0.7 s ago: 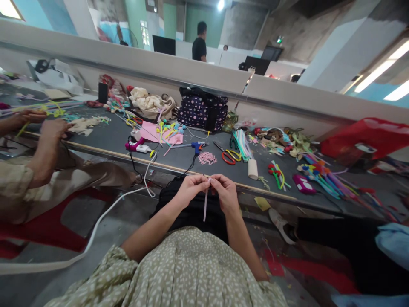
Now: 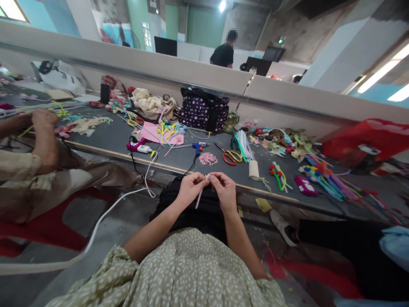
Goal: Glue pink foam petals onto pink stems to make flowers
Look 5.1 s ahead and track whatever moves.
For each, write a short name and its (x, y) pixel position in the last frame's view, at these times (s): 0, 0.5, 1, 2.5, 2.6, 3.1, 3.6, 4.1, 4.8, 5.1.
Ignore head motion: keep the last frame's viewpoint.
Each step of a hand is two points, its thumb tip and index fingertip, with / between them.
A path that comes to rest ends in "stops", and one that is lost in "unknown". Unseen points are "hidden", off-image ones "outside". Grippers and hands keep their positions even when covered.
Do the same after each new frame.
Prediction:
pink pipe-cleaner stem: (201, 193) (208, 177) (198, 197) (197, 199) (196, 199) (194, 201) (210, 180) (209, 181) (199, 203) (200, 202)
right hand: (212, 177)/(209, 176) (212, 177)/(211, 179) (213, 178)/(211, 179) (217, 177)/(213, 179) (216, 178)/(212, 180) stops

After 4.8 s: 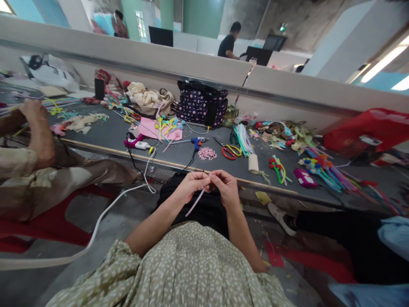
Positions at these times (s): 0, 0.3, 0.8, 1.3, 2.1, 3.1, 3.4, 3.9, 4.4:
pink pipe-cleaner stem: (198, 198) (199, 197) (199, 195) (200, 195) (197, 192) (197, 192) (210, 177) (198, 187) (198, 173)
left hand: (212, 180)/(209, 183) (212, 181)/(210, 184) (211, 179)/(208, 183) (211, 179)/(209, 182) (210, 177)/(208, 181) (211, 177)/(208, 180) (214, 180)/(210, 183) (207, 173)/(206, 174) (202, 163)/(200, 165)
right hand: (212, 176)/(211, 177) (212, 176)/(211, 178) (211, 176)/(209, 176) (211, 174)/(211, 176) (212, 175)/(210, 174) (216, 171)/(212, 174) (213, 171)/(212, 178) (209, 166)/(207, 169) (206, 148)/(203, 156)

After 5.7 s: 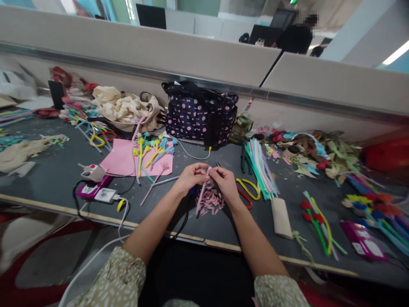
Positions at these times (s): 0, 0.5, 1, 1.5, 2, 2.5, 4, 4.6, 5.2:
pink pipe-cleaner stem: (203, 189) (202, 190) (204, 195) (203, 192) (204, 197) (203, 196) (180, 172) (154, 171) (149, 165)
blue hot glue gun: (194, 189) (194, 189) (194, 189) (194, 189) (194, 189) (194, 189) (194, 189) (189, 176) (234, 180)
left hand: (212, 178)/(210, 168) (213, 177)/(211, 174) (214, 176)/(211, 180) (213, 174)/(210, 179) (213, 176)/(211, 181) (214, 177)/(210, 181) (181, 154)/(182, 154) (140, 148)/(147, 148) (146, 141)/(147, 142)
right hand: (211, 170)/(209, 175) (213, 170)/(212, 174) (214, 172)/(212, 175) (213, 173)/(212, 174) (213, 174)/(212, 177) (213, 173)/(212, 177) (190, 185)/(196, 175) (193, 182)/(196, 176) (235, 182)/(232, 178)

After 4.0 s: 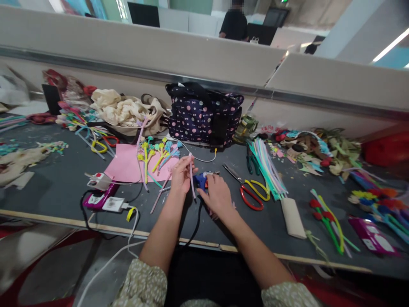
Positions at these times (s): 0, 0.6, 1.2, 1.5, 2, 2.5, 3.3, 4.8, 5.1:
pink pipe-cleaner stem: (192, 177) (172, 180) (159, 171) (192, 168) (205, 175) (208, 182) (214, 187) stops
blue hot glue gun: (201, 180) (199, 180) (251, 184) (269, 179) (248, 171) (244, 174) stops
left hand: (192, 158)/(192, 158) (158, 157)/(163, 156) (154, 146)/(156, 147) (190, 150)/(193, 150) (209, 160)/(208, 159) (215, 163)/(214, 163) (221, 166)/(220, 169) stops
right hand: (200, 189)/(206, 179) (203, 186)/(206, 179) (250, 185)/(246, 181) (254, 184)/(255, 178) (239, 176)/(238, 177) (234, 181)/(229, 186) (231, 186)/(230, 187) (230, 185)/(232, 189) (231, 184)/(233, 190)

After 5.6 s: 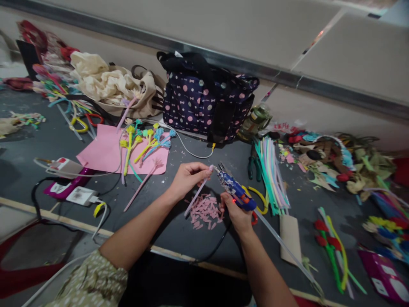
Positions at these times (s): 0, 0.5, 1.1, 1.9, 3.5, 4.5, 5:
pink pipe-cleaner stem: (198, 191) (198, 191) (198, 191) (198, 191) (186, 179) (192, 189) (193, 195)
blue hot glue gun: (236, 189) (236, 190) (235, 189) (235, 190) (219, 185) (235, 180) (245, 179)
left hand: (212, 172)/(211, 175) (212, 172)/(211, 174) (212, 172)/(211, 174) (212, 172)/(210, 174) (196, 157)/(196, 158) (210, 169)/(208, 172) (216, 182)/(213, 185)
right hand: (220, 193)/(223, 202) (220, 194)/(223, 203) (219, 195)/(222, 203) (218, 196)/(222, 204) (215, 194)/(218, 192) (221, 186)/(221, 182) (228, 185)/(230, 183)

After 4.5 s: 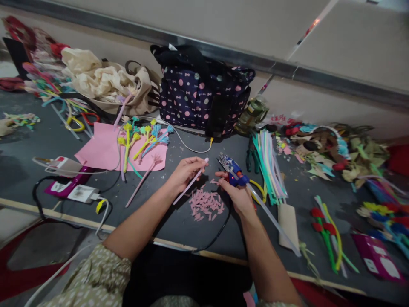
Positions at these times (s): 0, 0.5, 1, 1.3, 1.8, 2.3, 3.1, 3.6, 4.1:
pink pipe-cleaner stem: (191, 182) (193, 188) (192, 191) (191, 191) (192, 193) (191, 193) (191, 193) (191, 194) (191, 196)
blue hot glue gun: (233, 172) (243, 170) (239, 172) (237, 173) (235, 175) (236, 174) (234, 175) stops
left hand: (208, 162)/(206, 165) (214, 174)/(212, 178) (214, 185)/(213, 188) (212, 187)/(214, 190) stops
right hand: (220, 179)/(220, 175) (226, 177)/(229, 175) (226, 183)/(226, 178) (225, 184)/(224, 180) stops

